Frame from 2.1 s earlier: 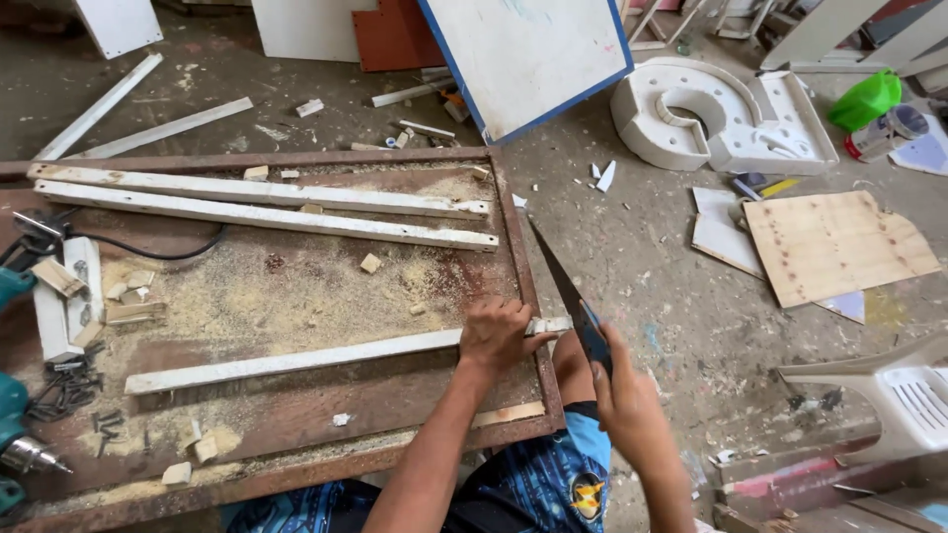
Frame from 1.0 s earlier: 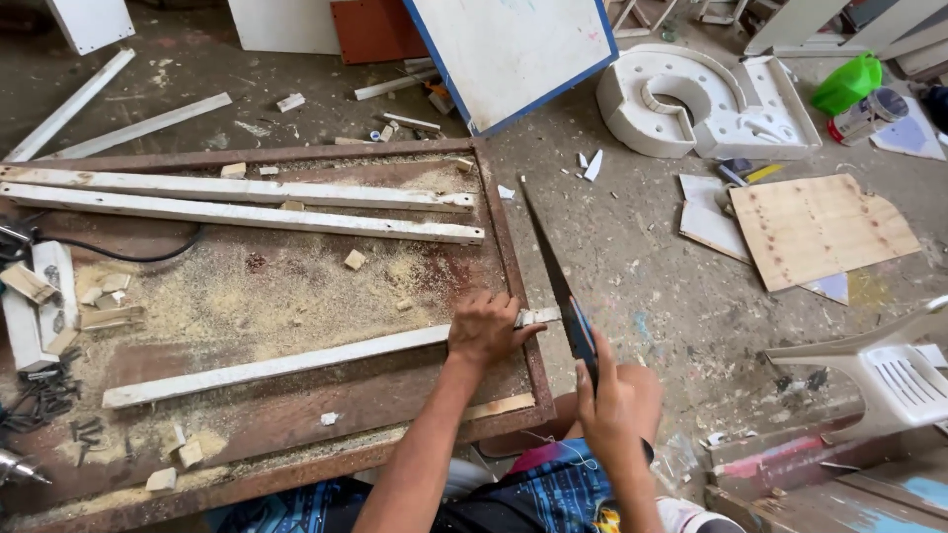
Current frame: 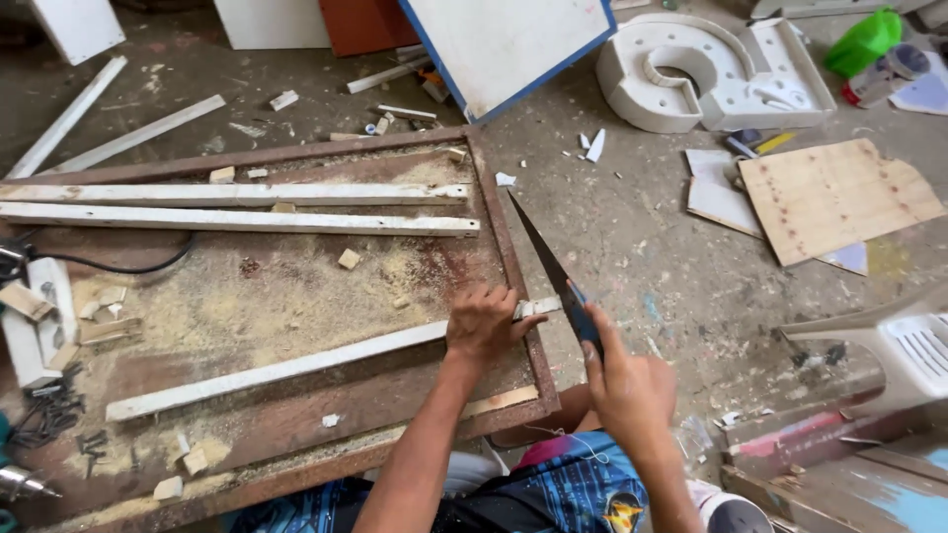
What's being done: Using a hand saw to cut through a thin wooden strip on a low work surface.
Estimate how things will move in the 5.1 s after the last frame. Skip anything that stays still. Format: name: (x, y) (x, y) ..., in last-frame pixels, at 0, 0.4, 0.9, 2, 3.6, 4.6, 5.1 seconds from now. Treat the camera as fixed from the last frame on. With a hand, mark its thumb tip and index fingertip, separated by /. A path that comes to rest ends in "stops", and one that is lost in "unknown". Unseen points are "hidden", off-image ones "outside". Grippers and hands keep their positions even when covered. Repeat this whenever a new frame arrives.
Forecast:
hand saw with blue handle: (563, 289) (604, 367) (559, 275) (563, 278) (561, 286) (631, 393) (591, 346)
left hand: (550, 315)/(503, 311) (552, 317)/(501, 317) (551, 317)/(508, 311) (549, 318)/(507, 316) (522, 323)/(492, 311) (498, 326)/(462, 325) (500, 325)/(461, 324)
right hand: (590, 350)/(596, 303) (647, 466)/(652, 418) (596, 336)/(588, 291) (597, 345)/(598, 297) (579, 354)/(578, 369) (685, 503)/(692, 482) (618, 422)/(622, 454)

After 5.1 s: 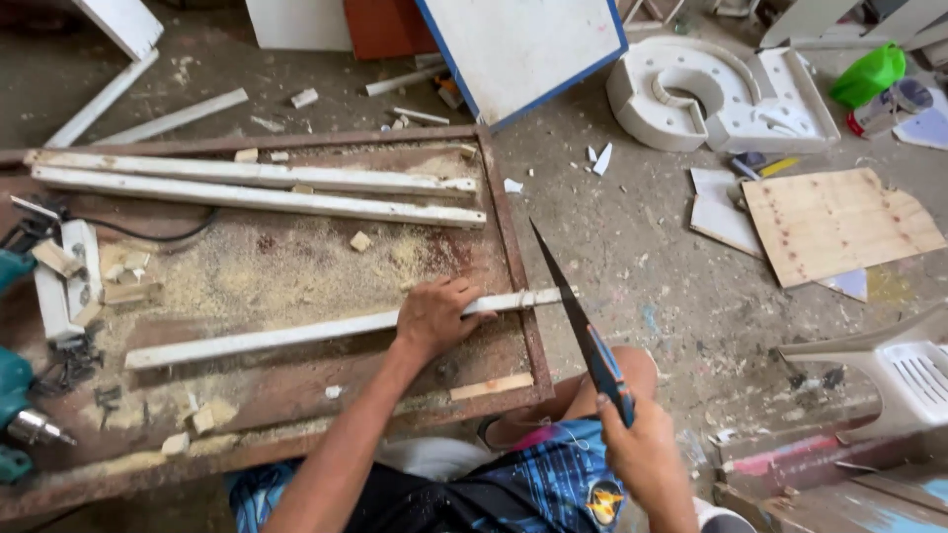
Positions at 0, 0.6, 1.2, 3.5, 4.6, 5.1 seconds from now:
hand saw with blue handle: (584, 332) (583, 338) (588, 336) (605, 394) (564, 290) (569, 290)
left hand: (498, 308)/(462, 307) (479, 291)/(458, 304) (482, 293)/(464, 297) (537, 311)/(511, 303) (336, 281)/(322, 285) (312, 329)/(280, 319)
right hand: (606, 404)/(608, 434) (603, 419)/(604, 436) (604, 415)/(601, 428) (631, 479)/(634, 483) (576, 376)/(573, 388) (581, 372)/(580, 385)

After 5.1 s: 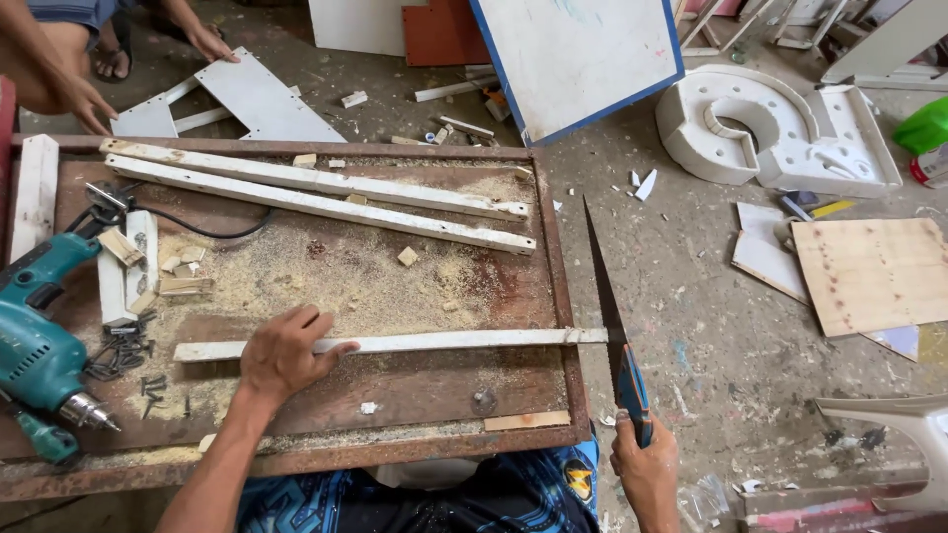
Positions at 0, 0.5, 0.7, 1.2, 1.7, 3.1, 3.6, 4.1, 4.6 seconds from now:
hand saw with blue handle: (615, 329) (612, 327) (614, 327) (617, 332) (618, 342) (645, 413) (617, 347) (612, 316) (613, 326)
long white wooden strip: (397, 343) (393, 342) (393, 342) (396, 344) (397, 353) (384, 362) stops
left hand: (351, 346)/(318, 332) (356, 357)/(321, 341) (359, 357)/(327, 335) (359, 359)/(325, 336) (565, 343)/(530, 337) (575, 361)/(552, 312) (569, 353)/(552, 309) stops
right hand: (622, 417)/(620, 432) (619, 418)/(616, 428) (618, 420)/(616, 429) (618, 434)/(615, 447) (623, 431)/(618, 444) (671, 504)/(670, 508) (627, 444)/(626, 458) (626, 386)/(628, 413) (624, 415)/(622, 433)

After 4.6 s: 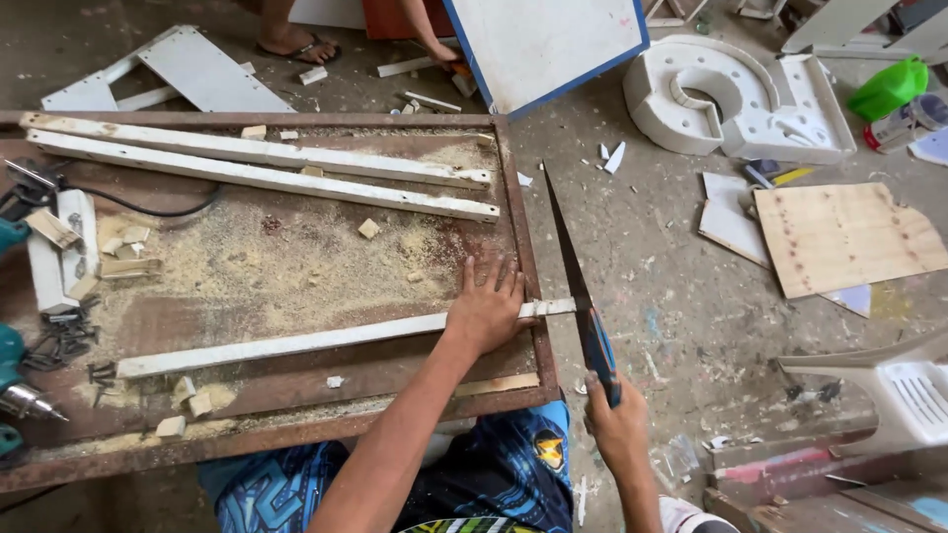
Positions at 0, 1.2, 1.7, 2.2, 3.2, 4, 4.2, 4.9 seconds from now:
hand saw with blue handle: (581, 293) (590, 360) (585, 327) (581, 294) stops
left hand: (538, 320)/(521, 278) (537, 322)/(518, 281) (534, 320)/(523, 280) (516, 302)/(519, 286) (512, 294)/(508, 291) (517, 297)/(511, 291) stops
right hand: (592, 379)/(591, 396) (599, 459)/(596, 472) unknown

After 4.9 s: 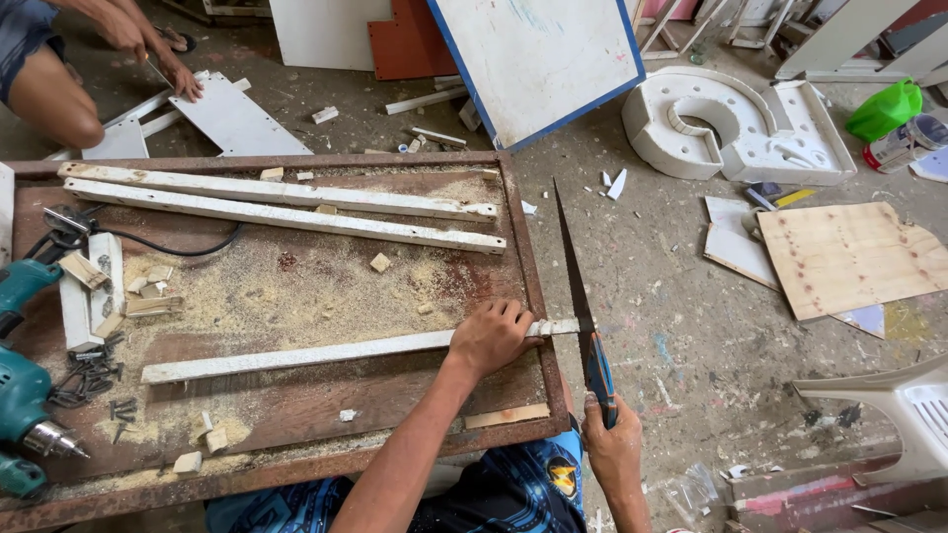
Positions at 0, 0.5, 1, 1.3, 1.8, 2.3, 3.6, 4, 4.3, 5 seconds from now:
hand saw with blue handle: (584, 311) (584, 311) (584, 310) (583, 311) (582, 311) (582, 310) (582, 303) (586, 292) (585, 296) (613, 384)
long white wooden strip: (366, 348) (368, 349) (367, 347) (365, 347) (366, 347) (366, 348) (366, 345) (367, 334) (369, 332) (376, 331)
left hand: (527, 322)/(515, 315) (529, 323)/(516, 316) (530, 325)/(516, 315) (524, 319)/(515, 315) (512, 311)/(514, 315) (509, 310)/(513, 314) (546, 328)/(523, 319) (549, 322)/(518, 307) stops
right hand: (592, 402)/(586, 417) (590, 402)/(586, 416) (591, 401)/(585, 417) (591, 400)/(585, 416) (591, 401)/(585, 418) (590, 401)/(584, 414) (585, 401)/(582, 416) (587, 387)/(584, 395) (592, 389)/(589, 404) (645, 473)/(657, 475)

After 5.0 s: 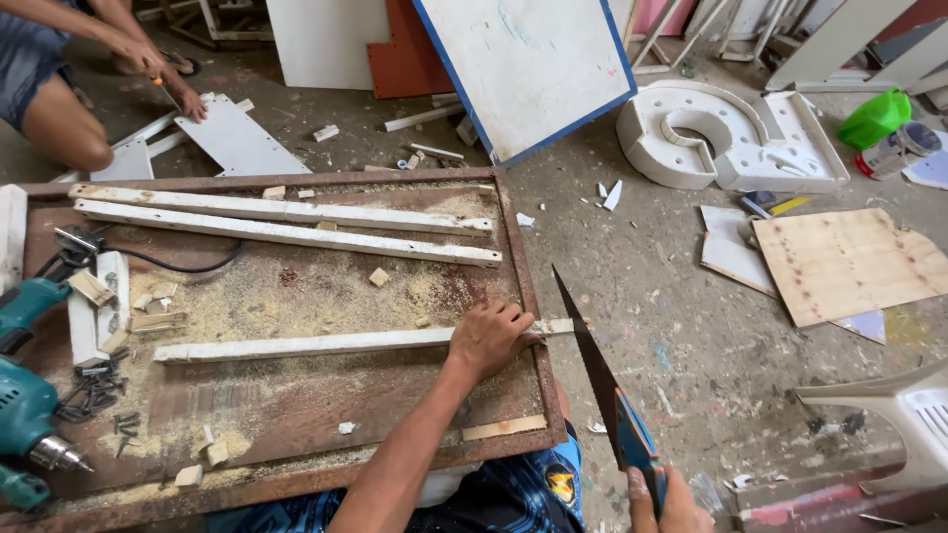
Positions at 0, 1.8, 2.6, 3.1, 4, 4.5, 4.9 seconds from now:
hand saw with blue handle: (606, 392) (598, 399) (601, 390) (571, 313) (573, 310) (588, 343) (600, 370)
right hand: (637, 480)/(650, 483) (622, 491)/(632, 483) (637, 468)/(643, 480) (587, 370)/(587, 386) (573, 398)/(570, 399) unknown

